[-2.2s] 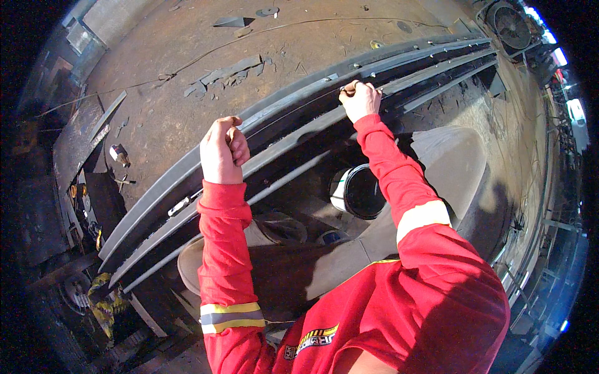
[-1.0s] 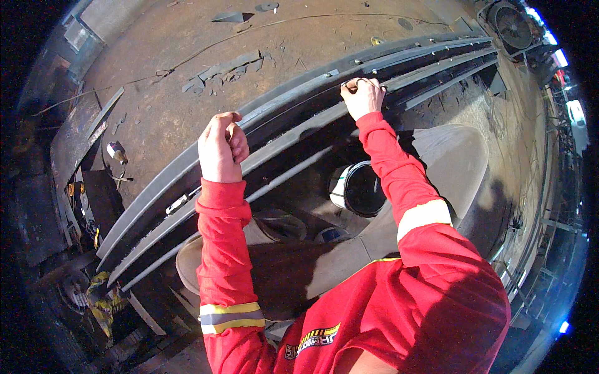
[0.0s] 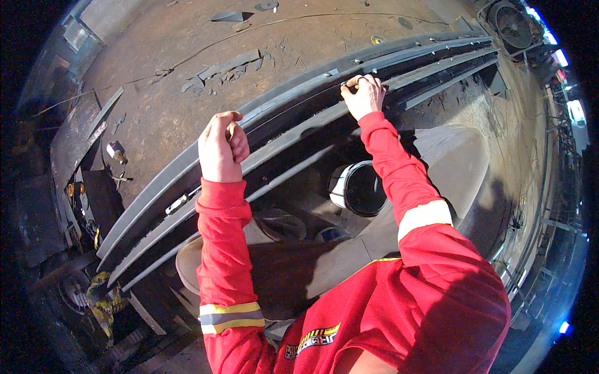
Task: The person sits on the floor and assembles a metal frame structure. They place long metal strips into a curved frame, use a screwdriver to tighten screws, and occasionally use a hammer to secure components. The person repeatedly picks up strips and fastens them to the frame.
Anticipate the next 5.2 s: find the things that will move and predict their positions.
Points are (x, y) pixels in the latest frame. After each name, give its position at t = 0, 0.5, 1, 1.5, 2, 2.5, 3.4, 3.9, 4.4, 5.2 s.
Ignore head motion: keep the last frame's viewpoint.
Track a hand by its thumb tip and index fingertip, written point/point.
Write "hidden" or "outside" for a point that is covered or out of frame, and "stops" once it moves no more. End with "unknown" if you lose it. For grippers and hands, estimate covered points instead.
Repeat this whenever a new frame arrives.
handful of metal nuts and bolts: hidden (232, 138) (234, 136) (235, 134) (242, 134) (235, 139) (225, 147) (231, 147) hidden hidden
left hand: (226, 113)/(239, 117) (223, 113)/(235, 113) (215, 114)/(231, 106) (214, 114)/(230, 105) (236, 128)/(238, 105) (287, 152)/(290, 132) (231, 147)/(231, 142) (237, 143)/(235, 142) stops
right hand: (343, 84)/(350, 87) (342, 86)/(350, 87) (344, 86)/(349, 86) (343, 86)/(349, 86) (334, 85)/(339, 78) (295, 152)/(288, 149) (284, 133)/(285, 130) (283, 132)/(284, 128) stops

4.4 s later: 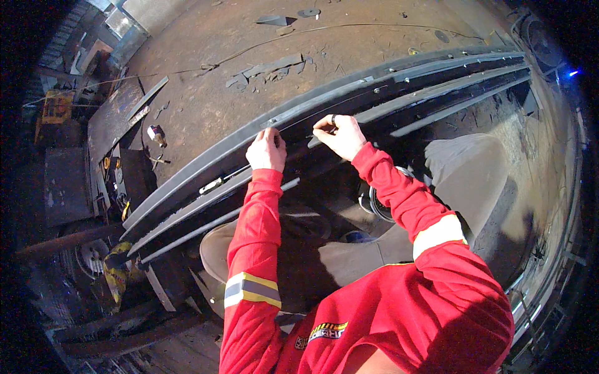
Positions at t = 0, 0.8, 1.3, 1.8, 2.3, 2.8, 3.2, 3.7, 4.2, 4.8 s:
handful of metal nuts and bolts: hidden hidden hidden (276, 139) (278, 140) (260, 139) (234, 141) hidden hidden hidden
small metal nut: hidden hidden hidden (326, 134) (323, 134) (311, 138) (286, 140) (281, 135) stops
left hand: (279, 137)/(276, 135) (279, 137)/(274, 136) (274, 138)/(275, 135) (277, 138)/(274, 134) (280, 140)/(276, 134) (266, 139)/(259, 134) (242, 134)/(234, 133) (224, 135)/(216, 147) (206, 138)/(195, 151) (179, 140)/(197, 140)
right hand: (316, 132)/(318, 129) (315, 131)/(315, 127) (316, 131)/(313, 127) (315, 134)/(314, 129) (315, 135)/(316, 129) (306, 139)/(307, 133) (281, 143)/(283, 138) (281, 138)/(285, 136) stops

